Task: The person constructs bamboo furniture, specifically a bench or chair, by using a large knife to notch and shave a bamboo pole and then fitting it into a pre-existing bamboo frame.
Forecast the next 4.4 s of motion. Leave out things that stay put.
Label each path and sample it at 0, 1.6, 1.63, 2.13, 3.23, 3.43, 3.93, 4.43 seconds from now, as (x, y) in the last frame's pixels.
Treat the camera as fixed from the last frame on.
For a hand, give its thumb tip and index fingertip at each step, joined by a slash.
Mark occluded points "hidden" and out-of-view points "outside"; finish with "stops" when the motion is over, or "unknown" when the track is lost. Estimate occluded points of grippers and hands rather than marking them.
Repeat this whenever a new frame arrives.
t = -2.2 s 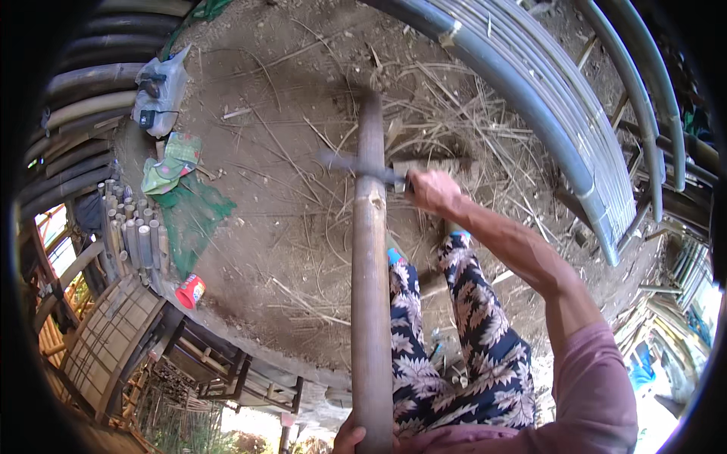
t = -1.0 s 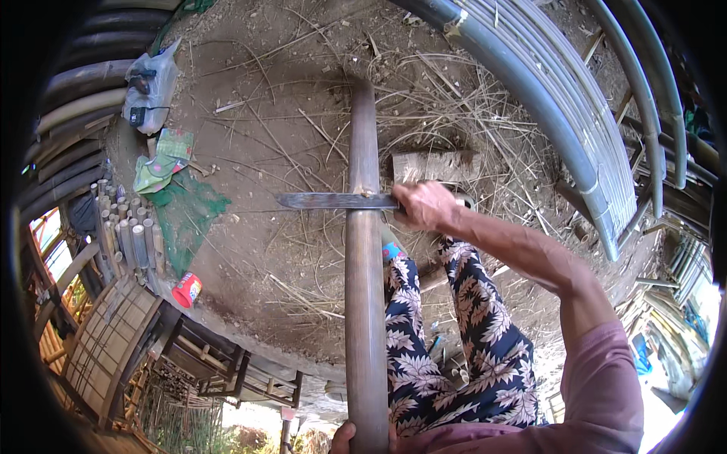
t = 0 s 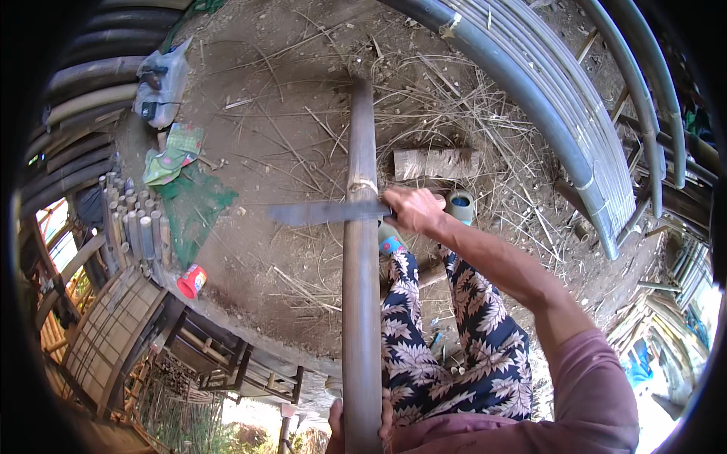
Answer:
long brown bamboo pole: (362, 255) (365, 441) (366, 444) (354, 449) (340, 447) (347, 453) (338, 451) outside
broad knife with orange-tipped handle: (341, 211) outside outside outside outside outside outside outside
left hand: (323, 397)/(381, 393) outside outside outside outside outside outside outside
right hand: (390, 206)/(396, 193) outside outside outside outside (400, 446)/(425, 416) outside/(409, 444) outside

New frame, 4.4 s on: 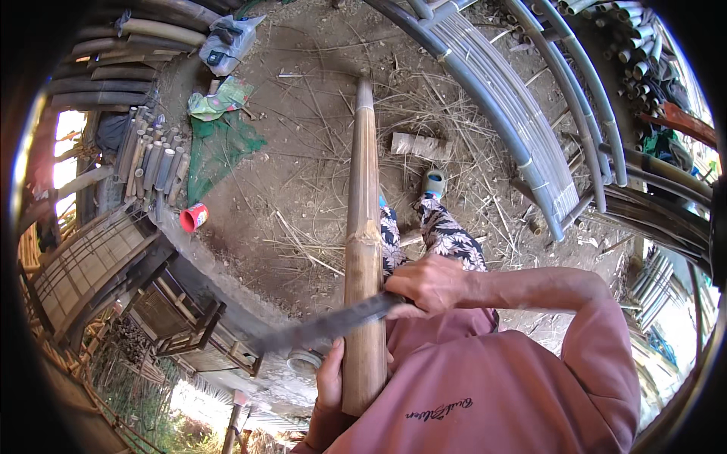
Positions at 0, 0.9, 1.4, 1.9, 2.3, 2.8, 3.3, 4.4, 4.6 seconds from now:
long brown bamboo pole: (363, 216) (337, 196) (317, 114) (304, 108) (306, 85) (290, 83) (323, 74) (307, 89) (304, 94)
broad knife with orange-tipped handle: (346, 319) (461, 124) (516, 91) (494, 84) (503, 87) stops
left hand: (333, 337)/(378, 339) (260, 366)/(282, 347) (137, 293)/(96, 277) unknown
right hand: (392, 317)/(400, 290) (463, 147)/(473, 158) (519, 132)/(521, 120) (509, 115)/(507, 104) (492, 253)/(497, 246) (443, 301)/(442, 299) (472, 254)/(472, 252) (572, 126)/(568, 122) (568, 132)/(568, 130)

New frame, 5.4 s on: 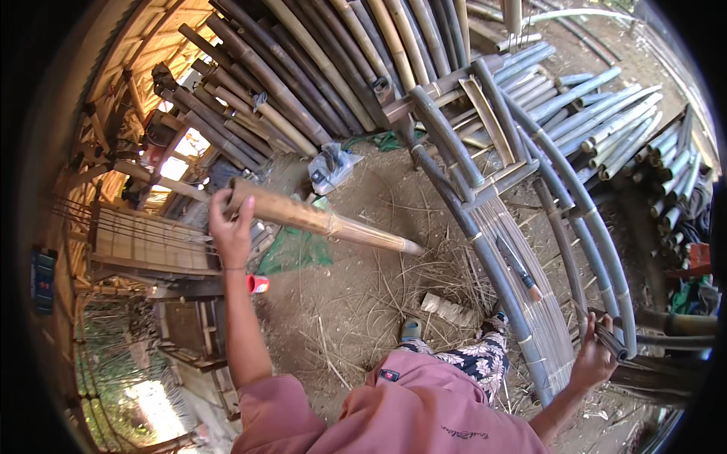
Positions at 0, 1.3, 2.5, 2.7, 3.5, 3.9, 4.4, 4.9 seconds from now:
long brown bamboo pole: (329, 225) (325, 330) (343, 385) (350, 388) (356, 395) (368, 402) (359, 383) (343, 383)
long dark machete: (605, 337) (473, 364) (339, 381) (339, 392) (347, 385) (353, 387) (373, 379) (358, 368)
left hand: (250, 199)/(233, 186) (306, 324)/(298, 312) (350, 401)/(351, 401) (351, 405)/(350, 402) (362, 408)/(331, 383) (372, 414)/(343, 388) (355, 389)/(353, 386) (341, 394)/(334, 394)
right hand: (591, 335)/(602, 319) (460, 416)/(461, 399) (374, 436)/(378, 420) (372, 441)/(377, 424) (385, 444)/(388, 429) (396, 451)/(399, 440) (402, 434)/(401, 411) (387, 435)/(390, 418)

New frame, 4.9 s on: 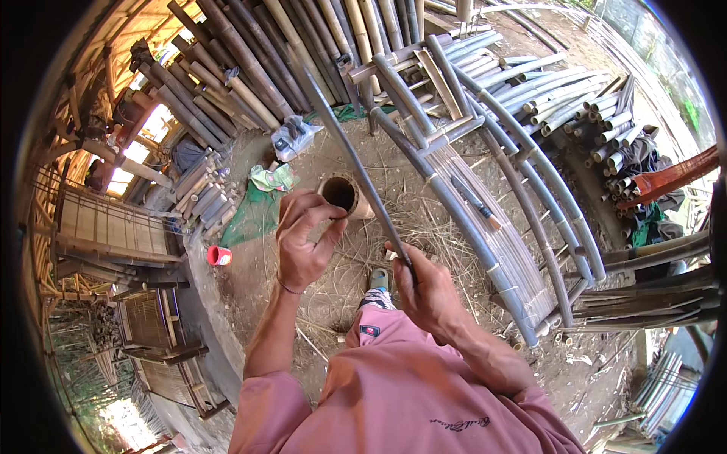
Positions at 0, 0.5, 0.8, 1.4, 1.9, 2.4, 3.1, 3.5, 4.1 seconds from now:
long brown bamboo pole: (346, 199) (342, 207) (346, 210) (359, 217) (374, 243) (381, 247) (358, 220) (346, 179) (323, 110)
long dark machete: (361, 176) (369, 173) (355, 191) (345, 208) (355, 222) (358, 228) (363, 218) (360, 170) (331, 132)
left hand: (343, 221)/(339, 212) (339, 231)/(332, 222) (351, 235)/(349, 227) (362, 247)/(355, 226) (379, 271)/(351, 226) (387, 274)/(360, 234) (424, 173)/(405, 108) (356, 68)/(357, 69) (262, 78)/(266, 75)
right hand: (397, 270)/(396, 248) (408, 270)/(404, 250) (398, 275)/(394, 253) (392, 280)/(392, 263) (410, 306)/(411, 294) (418, 310)/(420, 301) (399, 260)/(410, 262) (392, 217)/(401, 233) (323, 143)/(335, 156)

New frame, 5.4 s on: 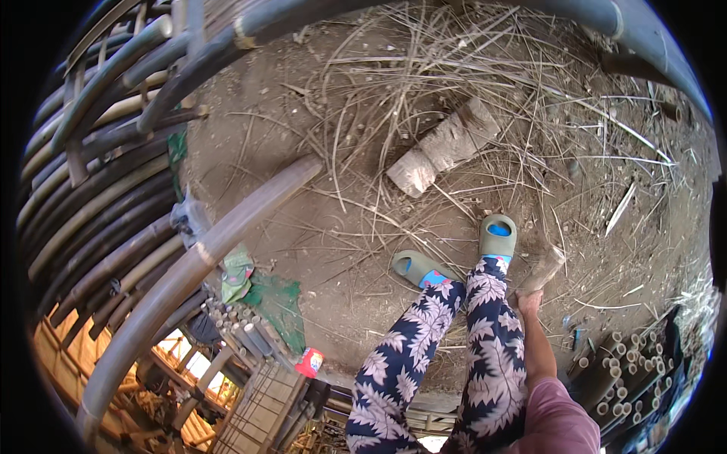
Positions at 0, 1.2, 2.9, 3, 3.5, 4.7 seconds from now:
long brown bamboo pole: (187, 272) hidden (139, 268) (144, 269) (164, 315) (131, 425)
long dark machete: hidden hidden (167, 246) (192, 267) (204, 279) (249, 319)
wooden club: (541, 272) hidden hidden (114, 238) (71, 236) (335, 189)

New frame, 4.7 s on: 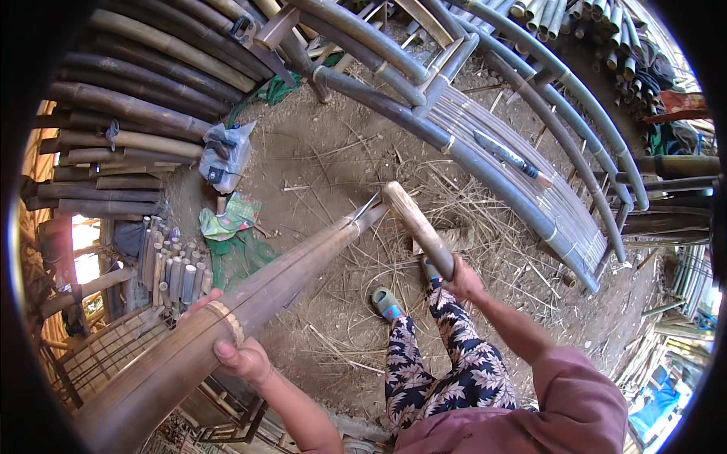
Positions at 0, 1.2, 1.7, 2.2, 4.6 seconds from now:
long brown bamboo pole: (250, 304) (216, 292) hidden outside hidden
long dark machete: (363, 210) (363, 210) (363, 210) (363, 210) (411, 250)
wooden club: (420, 230) (496, 210) stops
left hand: (212, 353)/(180, 310) (324, 302)/(257, 241) unknown
right hand: (441, 285)/(453, 257) (331, 427)/(327, 242) outside outside (412, 284)/(417, 274)

